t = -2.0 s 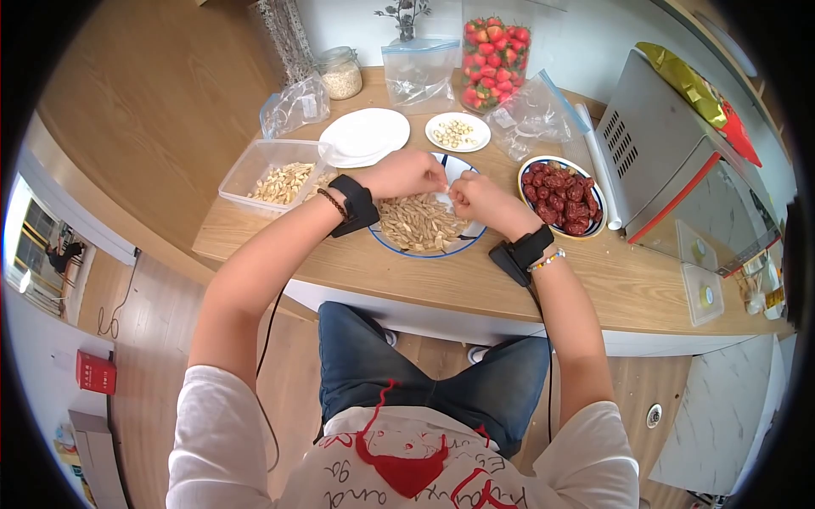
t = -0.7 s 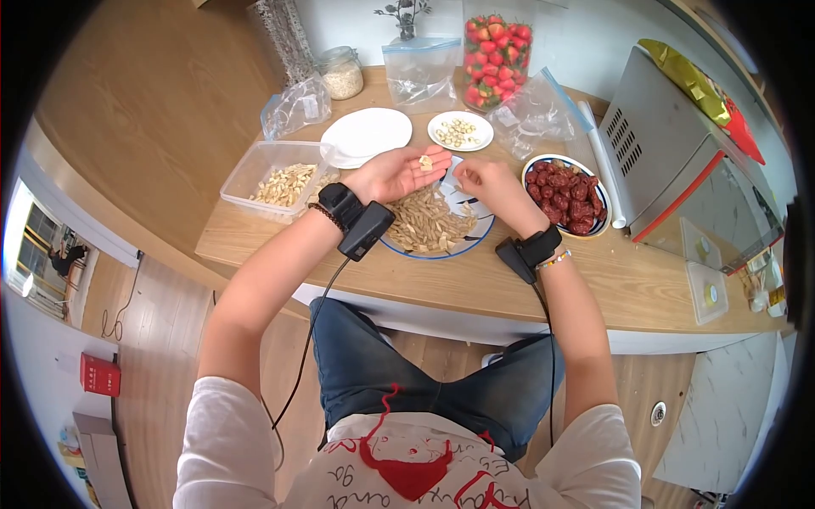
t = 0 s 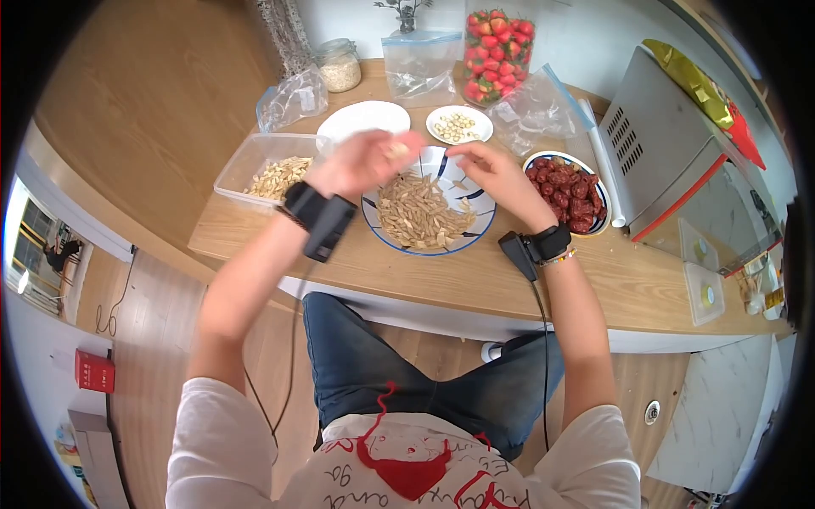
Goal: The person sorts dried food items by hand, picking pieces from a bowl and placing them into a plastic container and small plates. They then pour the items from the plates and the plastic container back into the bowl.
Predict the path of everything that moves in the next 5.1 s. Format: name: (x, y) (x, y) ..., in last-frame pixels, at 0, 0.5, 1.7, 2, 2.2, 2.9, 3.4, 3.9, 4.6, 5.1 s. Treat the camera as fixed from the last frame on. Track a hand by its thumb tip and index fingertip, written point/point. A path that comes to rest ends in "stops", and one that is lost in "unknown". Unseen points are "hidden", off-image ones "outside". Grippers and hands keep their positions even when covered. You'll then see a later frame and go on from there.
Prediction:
small bunch of pale dried root slices: (397, 150) (248, 166) hidden hidden hidden hidden hidden hidden hidden hidden
left hand: (388, 134)/(412, 138) (249, 147)/(263, 151) (350, 124)/(348, 141) (341, 127)/(349, 129) (347, 128)/(359, 127) (352, 129)/(364, 130) stops
right hand: (463, 168)/(451, 158) (465, 203)/(463, 196) (281, 102)/(281, 98) (320, 134)/(320, 128) (385, 188)/(372, 175) (417, 195)/(413, 187) (420, 193)/(420, 188) (431, 179)/(432, 177) (432, 189)/(427, 182) (422, 192)/(419, 184)

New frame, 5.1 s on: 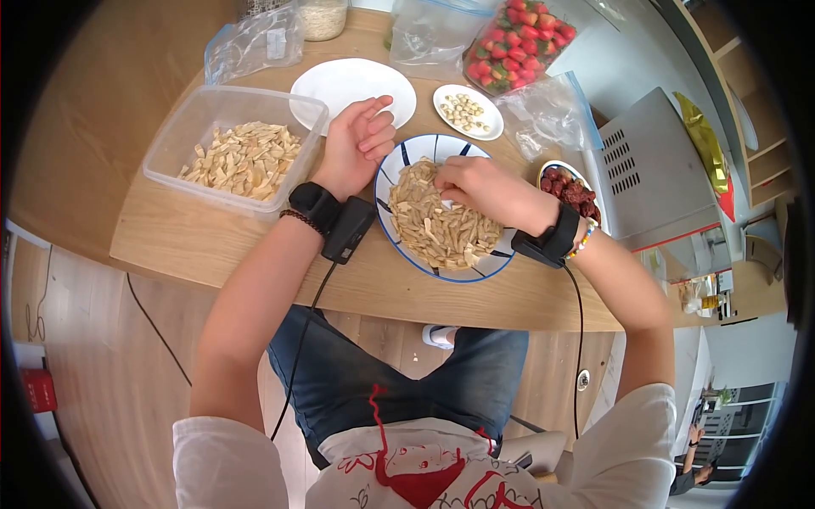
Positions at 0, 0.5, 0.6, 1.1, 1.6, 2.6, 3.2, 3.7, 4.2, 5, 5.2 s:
right hand: (448, 197)/(446, 186) (463, 194)/(460, 188) (466, 171)/(461, 164) (300, 81)/(300, 73) (434, 196)/(429, 178) (419, 188)/(421, 179) (439, 179)/(436, 174) (429, 195)/(427, 186) (431, 191)/(427, 181) (429, 203)/(428, 189) (433, 202)/(432, 193)

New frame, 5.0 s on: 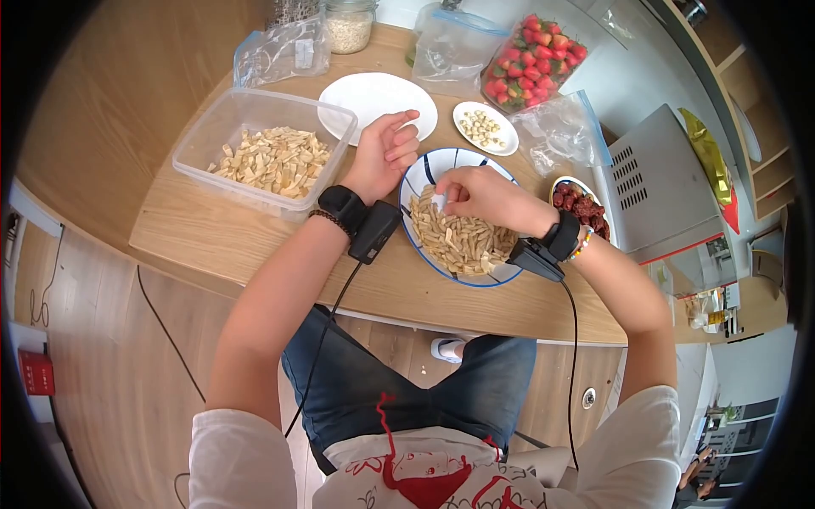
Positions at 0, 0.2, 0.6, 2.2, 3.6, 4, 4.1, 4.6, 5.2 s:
right hand: (449, 211)/(448, 199) (453, 211)/(452, 203) (459, 206)/(459, 205) (432, 208)/(433, 211) (421, 208)/(431, 199) (435, 195)/(443, 198) (446, 176)/(452, 186) (423, 200)/(422, 202) (424, 216)/(428, 205)

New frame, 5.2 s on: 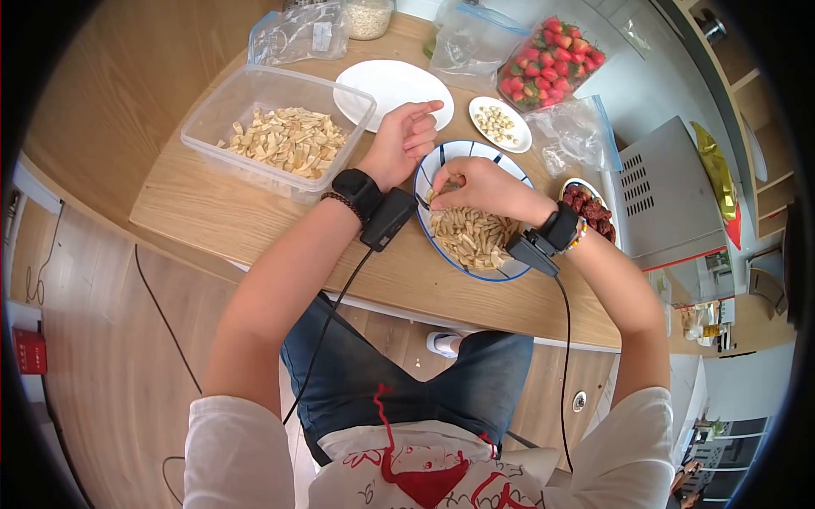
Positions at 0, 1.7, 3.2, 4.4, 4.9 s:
right hand: (438, 207)/(442, 196) (436, 202)/(439, 199) (441, 216)/(447, 208) (460, 165)/(461, 178) (451, 194)/(448, 187)

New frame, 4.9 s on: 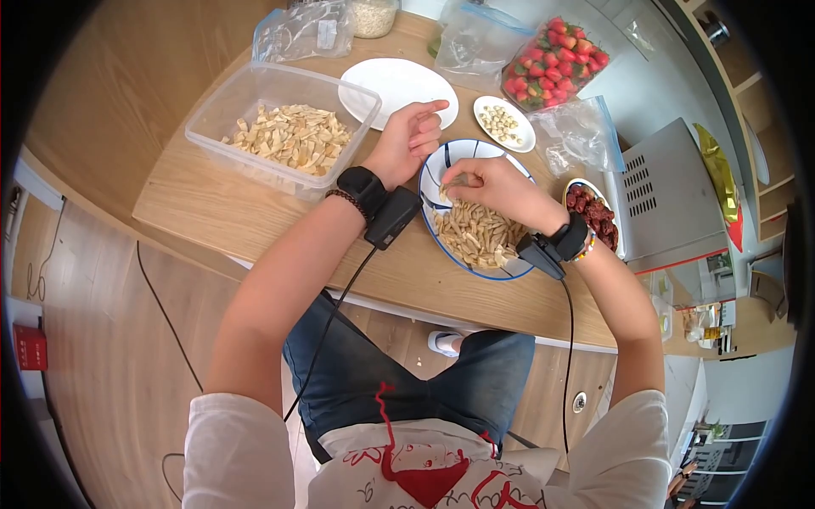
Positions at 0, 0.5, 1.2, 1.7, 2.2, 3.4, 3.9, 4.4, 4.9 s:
right hand: (455, 192)/(453, 186) (448, 184)/(446, 178) (457, 197)/(457, 188) (492, 145)/(484, 155) (450, 203)/(450, 197) (385, 67)/(373, 83) (478, 248)/(480, 231) (489, 229)/(490, 222) (511, 256)/(504, 242)

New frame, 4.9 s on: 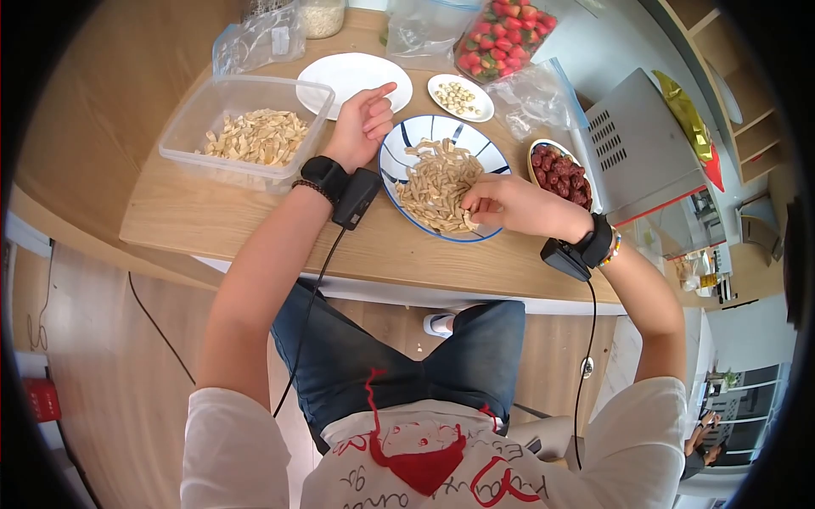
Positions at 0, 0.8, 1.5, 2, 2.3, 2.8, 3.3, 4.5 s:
small bunch of pale dried root slices: (470, 221) (474, 189) (484, 153) (480, 133) (478, 121) hidden hidden (284, 100)
right hand: (477, 218)/(469, 206) (479, 186)/(473, 185) (477, 136)/(470, 147) (452, 151)/(459, 150) (478, 109)/(475, 118) (448, 141)/(447, 143) (448, 146)/(451, 144) (278, 41)/(271, 81)

